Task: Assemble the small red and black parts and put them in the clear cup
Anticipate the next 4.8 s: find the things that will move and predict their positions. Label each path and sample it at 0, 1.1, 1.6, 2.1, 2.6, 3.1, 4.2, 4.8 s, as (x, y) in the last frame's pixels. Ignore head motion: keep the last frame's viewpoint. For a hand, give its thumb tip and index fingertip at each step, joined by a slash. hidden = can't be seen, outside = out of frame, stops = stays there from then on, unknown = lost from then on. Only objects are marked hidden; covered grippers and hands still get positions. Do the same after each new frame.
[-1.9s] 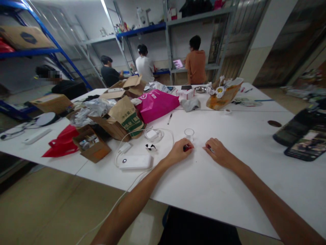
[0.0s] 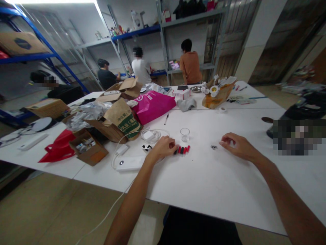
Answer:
black plastic sleeve: (176, 151) (176, 150) (178, 140) (174, 131) (178, 131) (184, 137) (194, 148) (195, 148)
small metal plug: hidden hidden (211, 143) (223, 130) (221, 131) (216, 132) (199, 148) (199, 148)
left hand: (177, 146)/(174, 149) (176, 152)/(174, 153) (177, 141)/(176, 143) (174, 131)/(175, 135) (178, 135)/(178, 133) (185, 140)/(185, 137) (193, 151)/(197, 148) (194, 151)/(198, 148)
right hand: (220, 144)/(223, 142) (212, 148)/(211, 144) (212, 144)/(211, 144) (225, 131)/(226, 129) (223, 133)/(225, 130) (220, 135)/(219, 132) (198, 152)/(198, 149) (199, 151)/(198, 148)

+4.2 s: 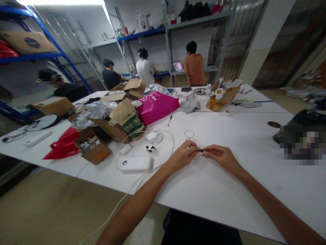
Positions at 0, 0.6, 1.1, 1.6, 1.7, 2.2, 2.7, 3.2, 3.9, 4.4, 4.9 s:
black plastic sleeve: (200, 150) (201, 150) (197, 148) (198, 148) (198, 149) (199, 149) (199, 150) (199, 147) (200, 150) (209, 137) (195, 135)
small metal plug: (204, 151) (204, 151) (200, 147) (202, 149) (203, 149) (203, 149) (203, 150) (204, 147) (205, 150) (214, 139) (200, 134)
left hand: (198, 153)/(202, 151) (199, 154)/(203, 151) (196, 148)/(198, 147) (198, 151)/(200, 149) (198, 151)/(200, 148) (196, 151)/(198, 149) (197, 152)/(199, 149) (195, 150)/(196, 147) (196, 152)/(197, 152) (191, 144)/(191, 141) (186, 151)/(182, 150)
right hand: (204, 155)/(203, 151) (204, 154)/(203, 151) (200, 150)/(200, 147) (203, 148)/(203, 155) (204, 147)/(205, 156) (204, 148)/(205, 156) (203, 149)/(205, 157) (203, 149)/(203, 150) (205, 149)/(206, 154) (212, 141)/(213, 138) (199, 135)/(200, 134)

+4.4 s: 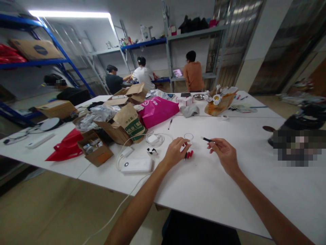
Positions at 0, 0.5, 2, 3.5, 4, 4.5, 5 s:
black plastic sleeve: (207, 140) (195, 137) (187, 139) stops
red plastic sleeve: (185, 156) hidden (183, 141) (194, 149) stops
small metal plug: (212, 142) (199, 136) hidden hidden hidden hidden hidden
small metal plug: hidden hidden (222, 138) (199, 150) stops
left hand: (191, 146)/(190, 143) (186, 153)/(182, 153) (183, 138)/(183, 138) (197, 151)/(197, 150) (197, 152)/(196, 149) (195, 148)/(194, 147) (196, 149)/(195, 147)
right hand: (210, 143)/(211, 141) (198, 137)/(199, 137) (221, 134)/(222, 135) (199, 151)/(197, 151) (198, 149)/(198, 154) (199, 149)/(198, 148) (199, 148)/(201, 155)

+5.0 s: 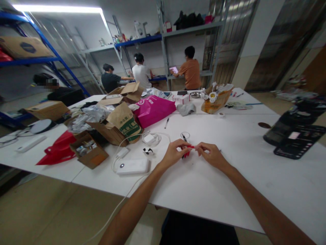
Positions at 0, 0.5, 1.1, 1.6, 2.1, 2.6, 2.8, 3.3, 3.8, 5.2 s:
red plastic sleeve: (191, 146) (191, 147) (193, 148) (192, 146) (199, 138) (194, 136) (189, 133) (184, 136) stops
black plastic sleeve: (183, 156) (183, 156) (183, 156) (183, 156) (183, 156) (183, 156) (182, 155) (179, 154) (183, 143) (188, 140)
small metal plug: (195, 147) (195, 148) (196, 148) (196, 146) (204, 138) (199, 135) (192, 132) hidden hidden hidden
left hand: (192, 148)/(192, 146) (192, 149)/(192, 147) (192, 149)/(194, 148) (192, 148)/(193, 145) (185, 141)/(186, 142) (185, 153)/(182, 154) (184, 153)/(181, 154) (185, 156)/(181, 155) (182, 145)/(182, 144) (185, 141)/(186, 140)
right hand: (196, 147)/(197, 153) (196, 148)/(197, 152) (196, 149)/(199, 155) (196, 147)/(196, 150) (203, 140)/(203, 137) (197, 136)/(197, 135) (187, 132)/(190, 132) (202, 134)/(204, 135) (214, 151)/(218, 147) (209, 142)/(209, 141)

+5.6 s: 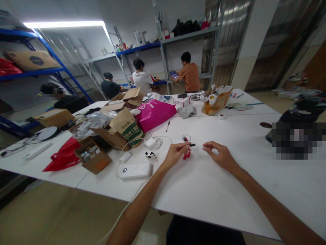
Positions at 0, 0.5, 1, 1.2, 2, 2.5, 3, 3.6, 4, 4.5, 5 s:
black plastic sleeve: (193, 145) (196, 150) (196, 151) (196, 150) (197, 151) (197, 151) (199, 151) (203, 141) (208, 138) (189, 138) (185, 139)
small metal plug: (204, 146) (200, 151) (200, 151) (201, 150) (200, 151) (201, 151) (203, 151) (208, 142) (213, 139) (193, 136) hidden
left hand: (190, 146)/(191, 143) (194, 152)/(194, 150) (195, 153)/(195, 149) (194, 154)/(195, 149) (193, 153)/(196, 149) (194, 152)/(196, 148) (194, 154)/(198, 149) (189, 147)/(190, 141) (183, 141)/(183, 140) (187, 155)/(184, 156) (187, 157)/(184, 157)
right hand: (204, 149)/(203, 147) (200, 152)/(200, 151) (200, 153)/(199, 151) (200, 153)/(200, 151) (200, 154)/(200, 152) (201, 151)/(203, 155) (202, 149)/(205, 156) (206, 145)/(208, 143) (212, 141)/(214, 138) (192, 137)/(194, 138) (187, 132)/(191, 134)

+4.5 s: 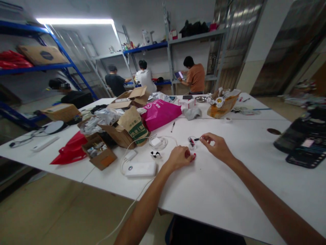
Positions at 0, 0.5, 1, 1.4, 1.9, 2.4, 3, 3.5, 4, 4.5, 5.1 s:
red plastic sleeve: (191, 157) (190, 157) (192, 147) (192, 145) (192, 145) (195, 144) (204, 155) stops
small metal plug: hidden hidden hidden (225, 153) (227, 144) (219, 146) (207, 156) (209, 155) stops
left hand: (194, 157)/(190, 158) (193, 159)/(190, 159) (194, 149)/(192, 151) (192, 144)/(192, 145) (192, 143)/(191, 143) (196, 147)/(195, 145) (204, 157)/(203, 155) (205, 155)/(203, 154) (203, 155)/(202, 153) (202, 155)/(204, 154) (205, 156)/(206, 155)
right hand: (201, 139)/(202, 140) (195, 134)/(198, 136) (226, 160)/(226, 154) (226, 152)/(227, 153) (226, 145)/(229, 142) (220, 149)/(221, 145) (208, 157)/(207, 156) (209, 157)/(208, 155) (209, 156)/(208, 155) (210, 154)/(210, 157) (210, 153)/(211, 161)

